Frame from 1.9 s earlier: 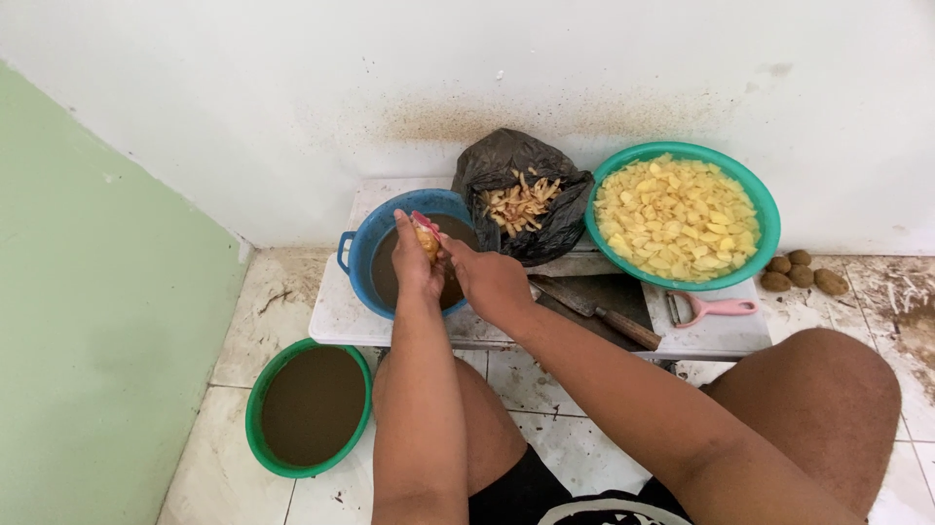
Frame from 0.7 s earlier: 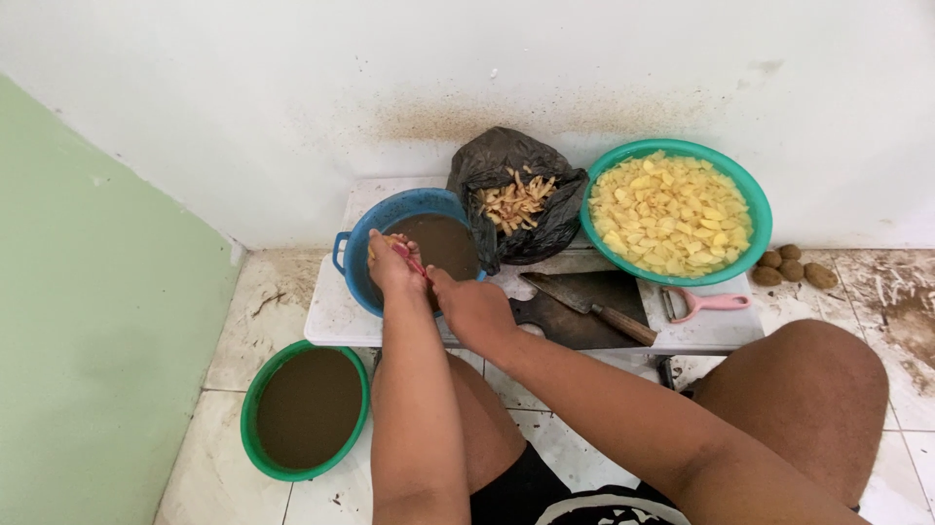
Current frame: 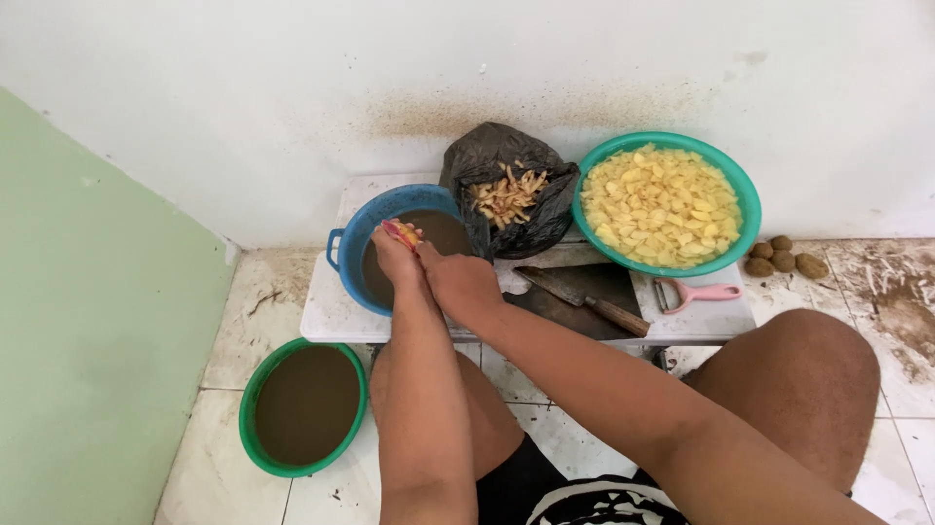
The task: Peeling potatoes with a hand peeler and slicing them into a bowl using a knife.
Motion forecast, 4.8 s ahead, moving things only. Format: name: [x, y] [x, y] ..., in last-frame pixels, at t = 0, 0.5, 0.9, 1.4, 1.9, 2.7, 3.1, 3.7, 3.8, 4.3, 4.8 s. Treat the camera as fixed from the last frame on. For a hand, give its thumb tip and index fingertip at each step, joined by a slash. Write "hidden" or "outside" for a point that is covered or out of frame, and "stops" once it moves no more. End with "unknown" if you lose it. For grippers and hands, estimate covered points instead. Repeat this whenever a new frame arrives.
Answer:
yellow-brown potato: [408, 235] [401, 228] [377, 233] [389, 225] [388, 232] [395, 231] [401, 230] [397, 228] [402, 226] [397, 231] [387, 229]
pink-red toothbrush: [415, 249] [412, 245] [446, 267] [419, 250] [439, 249] [412, 236] [409, 231] [421, 243] [423, 233] [414, 238] [456, 269]
left hand: [382, 224]/[400, 220] [374, 223]/[396, 216] [375, 213]/[373, 222] [368, 217]/[386, 210] [362, 215]/[379, 224] [371, 217]/[390, 218] [378, 214]/[405, 214] [376, 213]/[400, 214] [380, 212]/[405, 215] [371, 215]/[396, 218] [373, 218]/[376, 217]
right hand: [428, 266]/[419, 249] [423, 267]/[430, 280] [453, 273]/[449, 252] [435, 262]/[421, 250] [447, 259]/[444, 250] [425, 247]/[418, 231] [416, 250]/[416, 248] [431, 257]/[434, 264] [430, 245]/[436, 245] [431, 259]/[419, 237] [457, 266]/[455, 260]

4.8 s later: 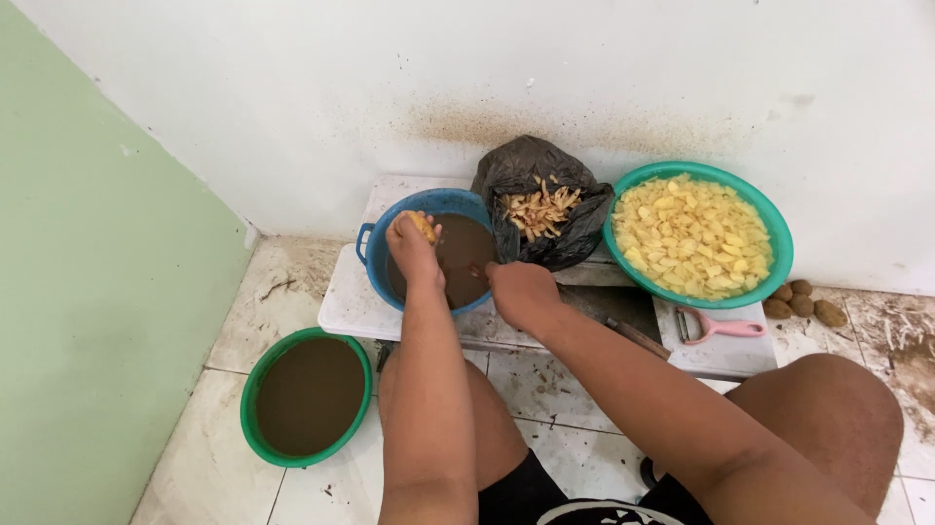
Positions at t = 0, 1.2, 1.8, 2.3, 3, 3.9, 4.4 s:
yellow-brown potato: [419, 226] [425, 235] [409, 231] [414, 228] [431, 227] [439, 233] [442, 235]
pink-red toothbrush: [484, 273] [449, 246] [470, 281] [457, 243] stops
left hand: [407, 214]/[409, 213] [404, 211]/[420, 228] [384, 218]/[404, 225] [380, 208]/[416, 211] [406, 205]/[437, 219] [424, 215]/[454, 226] [427, 217]/[456, 227]
right hand: [485, 270]/[483, 264] [458, 262]/[458, 250] [476, 280]/[473, 267] [479, 260]/[461, 240] [482, 250]/[466, 227] [483, 258]/[460, 234] [492, 260]/[467, 234]

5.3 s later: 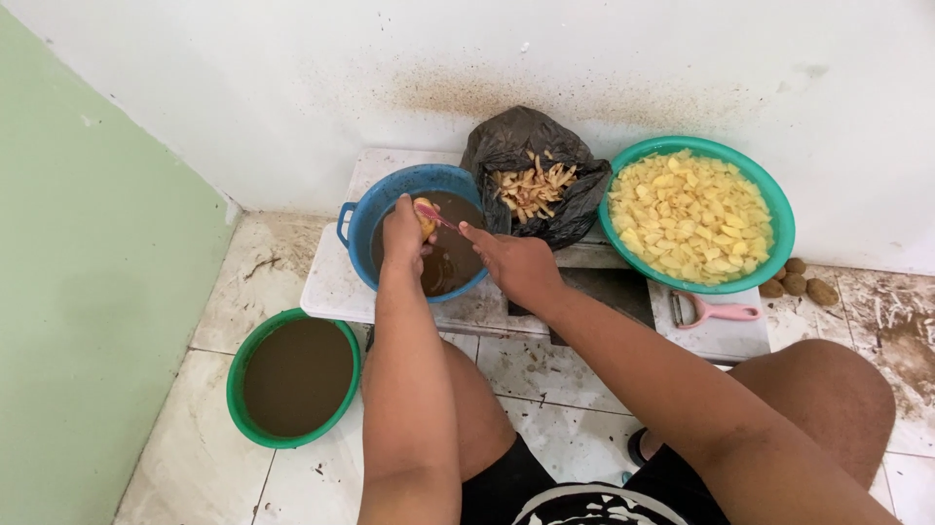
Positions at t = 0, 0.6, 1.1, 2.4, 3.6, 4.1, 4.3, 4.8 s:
yellow-brown potato: [424, 216] [434, 223] [432, 222] [424, 218] [400, 211] [415, 208] [408, 211] [410, 214]
pink-red toothbrush: [454, 227] [459, 221] [450, 223] [457, 229] [456, 237] [427, 222] [429, 239] [433, 239]
left hand: [409, 196]/[439, 210] [421, 205]/[443, 216] [417, 204]/[447, 214] [412, 202]/[437, 212] [377, 186]/[399, 197] [395, 189]/[423, 197] [391, 199]/[417, 203] [389, 199]/[423, 210]
right hand: [481, 248]/[462, 223] [482, 246]/[466, 222] [474, 249]/[455, 222] [479, 249]/[463, 225] [467, 240]/[459, 229] [442, 240]/[430, 224] [441, 265]/[432, 254] [449, 270]/[437, 259]

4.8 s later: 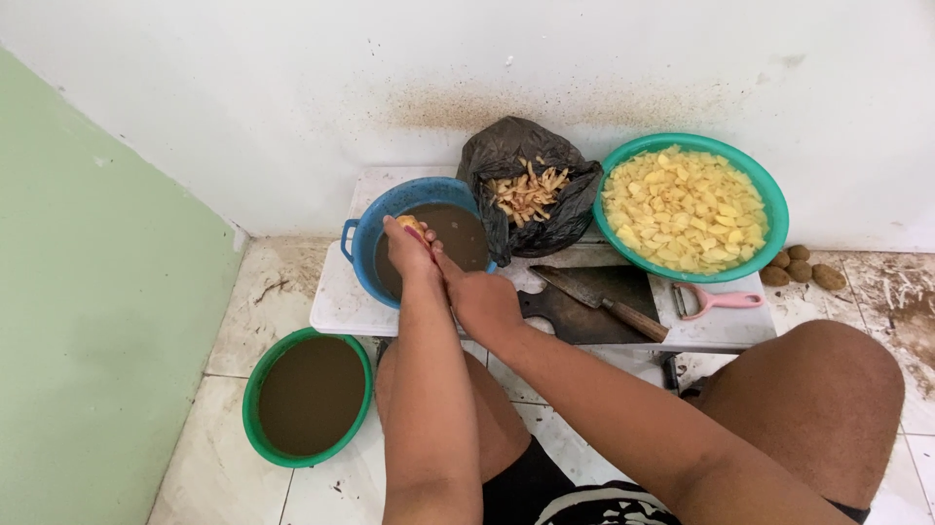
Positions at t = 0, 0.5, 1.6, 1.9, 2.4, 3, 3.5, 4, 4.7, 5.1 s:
pink-red toothbrush: [432, 249] [428, 249] [430, 253] [435, 248] [438, 267] [430, 236] [432, 228] [434, 264] [435, 241] [440, 259]
left hand: [389, 215]/[423, 223] [391, 218]/[418, 216] [380, 227]/[406, 218] [379, 220]/[406, 210] [380, 222]/[407, 215] [386, 210]/[413, 207] [398, 214]/[422, 211] [381, 217]/[405, 218] [408, 224]/[429, 219] [398, 219]/[415, 225]
right hand: [450, 278]/[438, 268] [441, 276]/[430, 263] [436, 269]/[437, 281] [442, 257]/[438, 258] [452, 280]/[443, 264] [442, 252]/[438, 240] [437, 244]/[434, 225] [451, 293]/[440, 263] [452, 265]/[439, 244] [453, 289]/[453, 298]

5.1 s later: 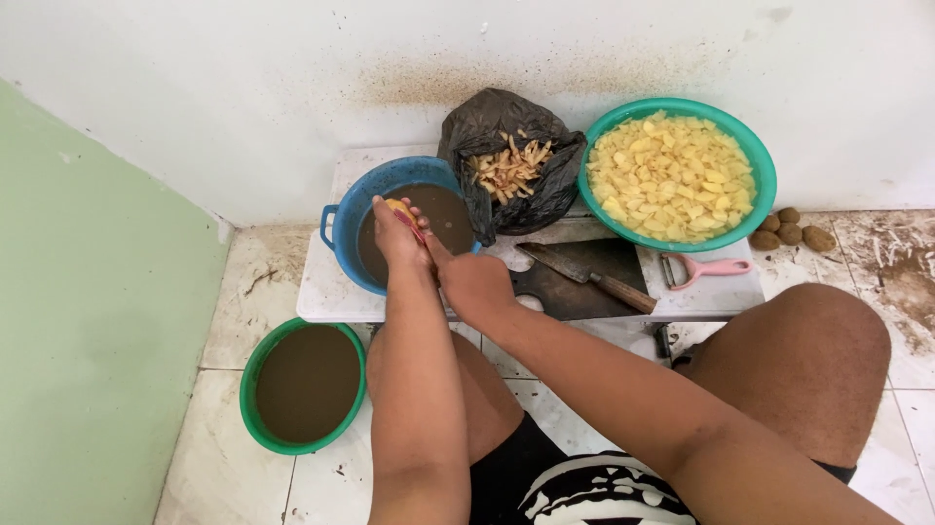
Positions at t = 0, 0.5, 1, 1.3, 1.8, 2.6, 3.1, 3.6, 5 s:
yellow-brown potato: [399, 211] [369, 210] [378, 216] [391, 207] [400, 221] [390, 221] [397, 215] [408, 211] [411, 204]
pink-red toothbrush: [422, 238] [453, 237] [423, 234] [402, 209] [410, 224] [432, 239] [419, 234] [423, 239] [414, 219]
left hand: [381, 198]/[399, 204] [372, 185]/[358, 195] [352, 200]/[369, 203] [376, 190]/[390, 201] [380, 200]/[404, 203] [366, 204]/[393, 209] [394, 185]/[413, 197] [389, 193]/[408, 202] [395, 193]/[419, 204]
right hand: [438, 268]/[439, 277] [465, 253]/[457, 229] [438, 244]/[422, 227] [416, 237]/[404, 216] [419, 250]/[418, 246] [442, 270]/[433, 248] [452, 229]/[455, 233] [422, 250]/[430, 264] [421, 255]/[432, 280]

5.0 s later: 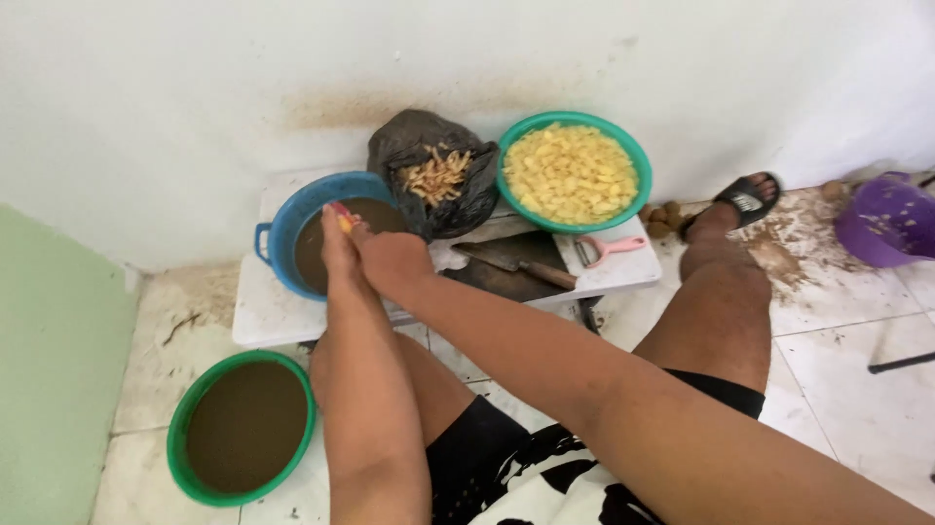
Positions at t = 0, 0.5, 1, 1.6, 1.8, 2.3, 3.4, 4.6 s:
yellow-brown potato: [345, 223] [342, 235] [315, 244] [324, 232] [320, 231] [321, 235] [319, 231] [339, 230]
pink-red toothbrush: [354, 223] [359, 239] [374, 232] [348, 231] [346, 243] [352, 253] [347, 248] [344, 240]
left hand: [328, 213]/[353, 222] [321, 216]/[345, 223] [288, 236]/[301, 242] [301, 216]/[317, 217] [301, 216]/[319, 218] [294, 226]/[320, 224] [302, 225]/[330, 223] [312, 221]/[340, 215]
right hand: [363, 255]/[377, 280] [368, 263]/[375, 278] [383, 252]/[380, 246] [368, 245]/[355, 238] [363, 258]/[353, 250] [371, 271]/[363, 268] [372, 276]/[358, 253] [361, 266]/[357, 261]

